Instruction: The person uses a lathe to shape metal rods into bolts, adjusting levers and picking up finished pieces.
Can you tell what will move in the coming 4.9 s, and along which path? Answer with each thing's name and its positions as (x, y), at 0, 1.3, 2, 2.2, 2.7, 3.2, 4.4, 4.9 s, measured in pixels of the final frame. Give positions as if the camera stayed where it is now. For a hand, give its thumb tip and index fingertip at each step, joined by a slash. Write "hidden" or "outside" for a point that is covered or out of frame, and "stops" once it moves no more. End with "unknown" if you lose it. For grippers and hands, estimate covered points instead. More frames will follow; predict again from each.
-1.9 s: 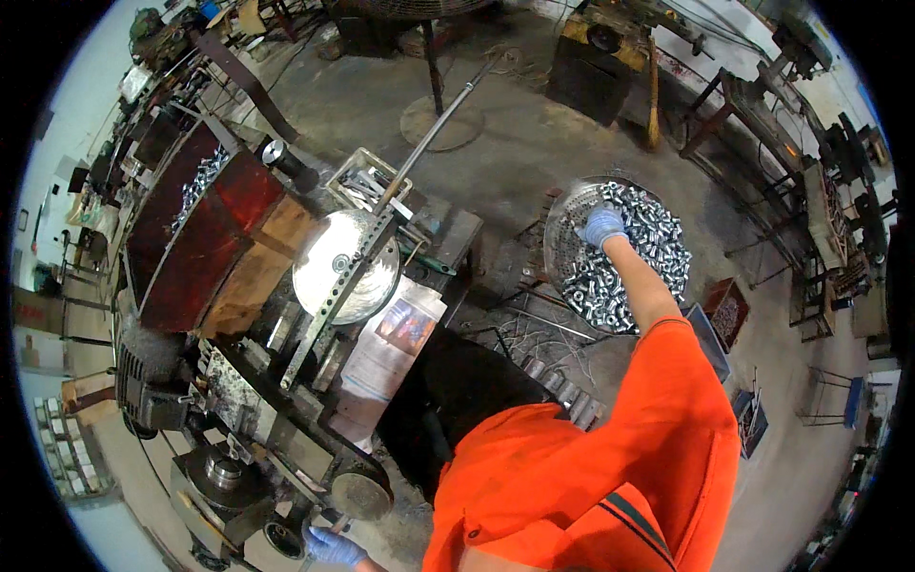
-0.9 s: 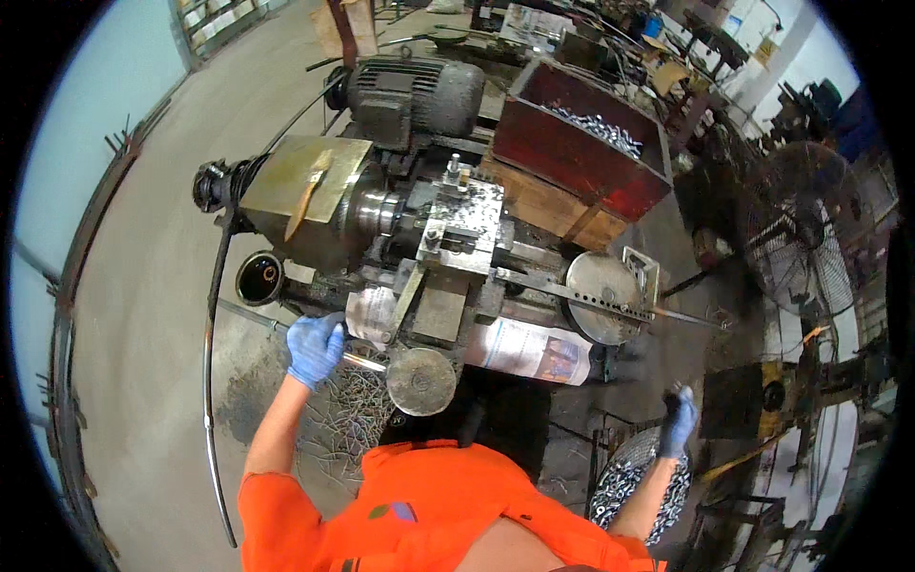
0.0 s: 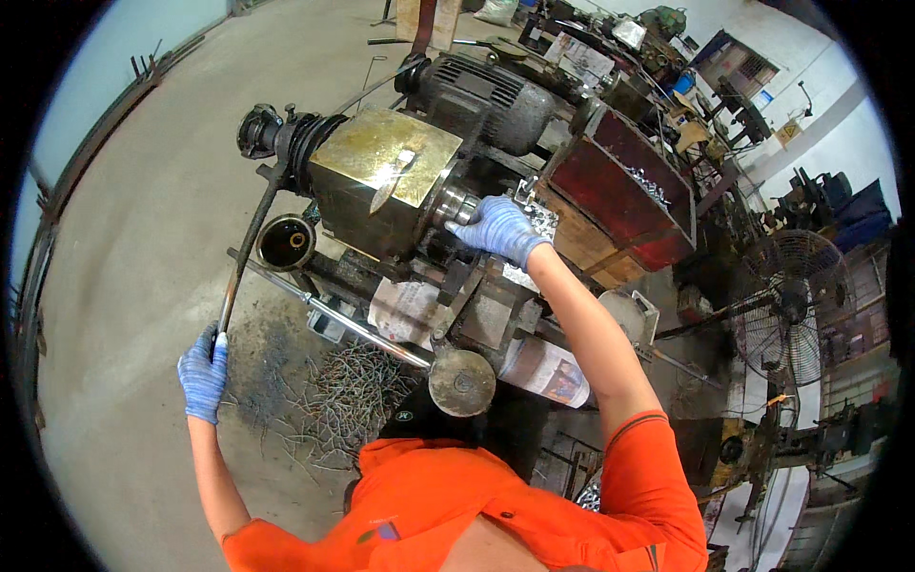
long bent collet lever: (229, 307) (170, 273) (196, 307) stops
steel carriage feed lever with disc hub: (683, 368) (683, 368) (674, 363) (671, 361) (663, 402) (638, 442) stops
left hand: (221, 337)/(215, 327) (162, 299)/(154, 286) (304, 309)/(297, 304) (282, 309)/(275, 301) (252, 264)/(258, 278) (265, 261)/(271, 271) stops
right hand: (450, 229)/(475, 223) (483, 201)/(494, 200) (669, 366)/(676, 368) (672, 371)/(687, 362) (663, 408)/(673, 411) (639, 499)/(649, 502) (637, 501)/(645, 506) (636, 502)/(644, 509)

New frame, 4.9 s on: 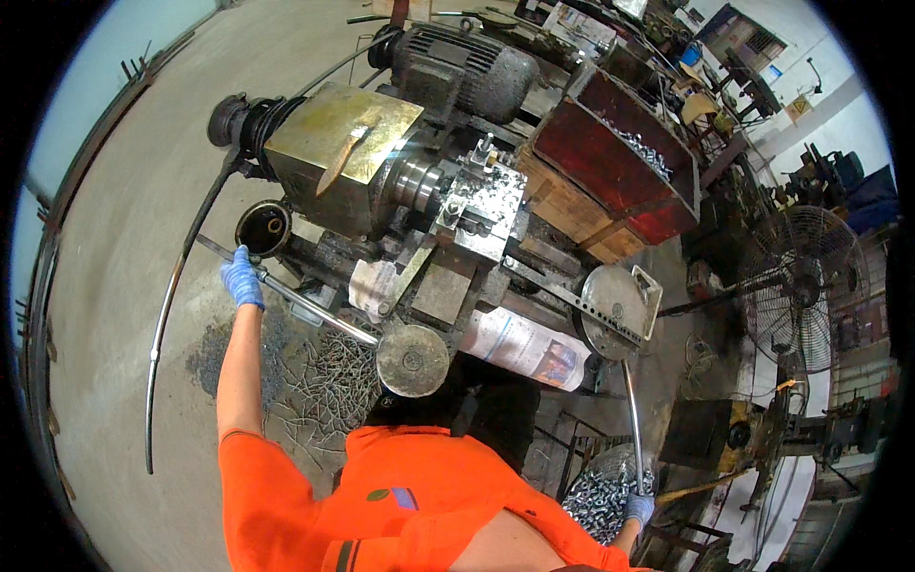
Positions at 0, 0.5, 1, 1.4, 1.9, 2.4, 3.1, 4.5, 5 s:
steel carriage feed lever with disc hub: (633, 425) (633, 425) (632, 424) (629, 428) (622, 432) (619, 432) (618, 433) (678, 340) (677, 345)
right hand: (633, 492)/(641, 499) (629, 495)/(638, 501) (628, 496)/(636, 502) (625, 491)/(634, 502) (621, 499)/(628, 507) (615, 502)/(625, 508) (610, 502)/(622, 508) (650, 339)/(669, 330) (482, 310)/(491, 289)

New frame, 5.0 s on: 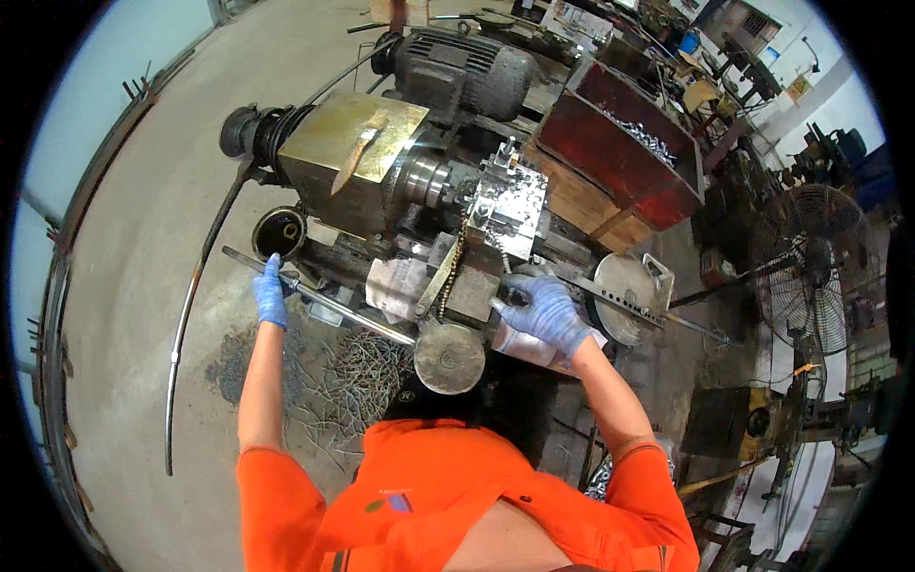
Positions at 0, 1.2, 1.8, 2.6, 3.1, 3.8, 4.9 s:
long bent collet lever: (189, 303) (189, 303) (189, 303) (189, 303) (179, 320) (180, 305) (224, 325)
curly metal shaving: (450, 279) (450, 279) (419, 310) hidden hidden hidden hidden
left hand: (272, 254)/(280, 264) (332, 315)/(324, 316) (310, 351)/(302, 355) (252, 321)/(250, 312) (171, 302)/(165, 298) (173, 309)/(172, 324) (224, 330)/(225, 347)
right hand: (504, 307)/(512, 286) (464, 306)/(471, 281) (415, 331)/(430, 295) (537, 348)/(540, 334) (680, 311)/(680, 314) (676, 257)/(681, 262) (422, 204)/(447, 193)

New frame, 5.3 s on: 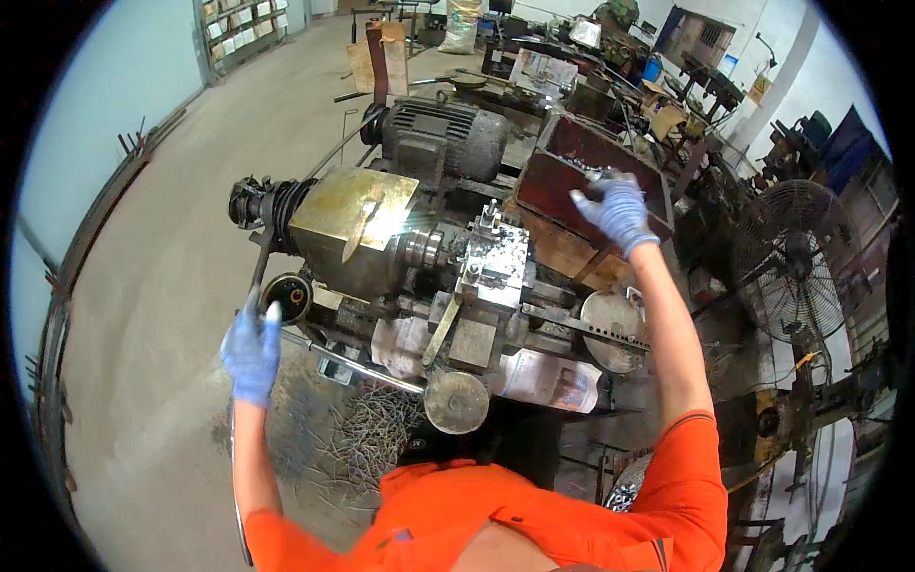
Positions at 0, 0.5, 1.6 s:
left hand: (277, 310)/(260, 294) (356, 257)/(349, 235) (347, 245)/(340, 228)
right hand: (573, 195)/(591, 195) (562, 378)/(568, 368) (595, 400)/(600, 396)

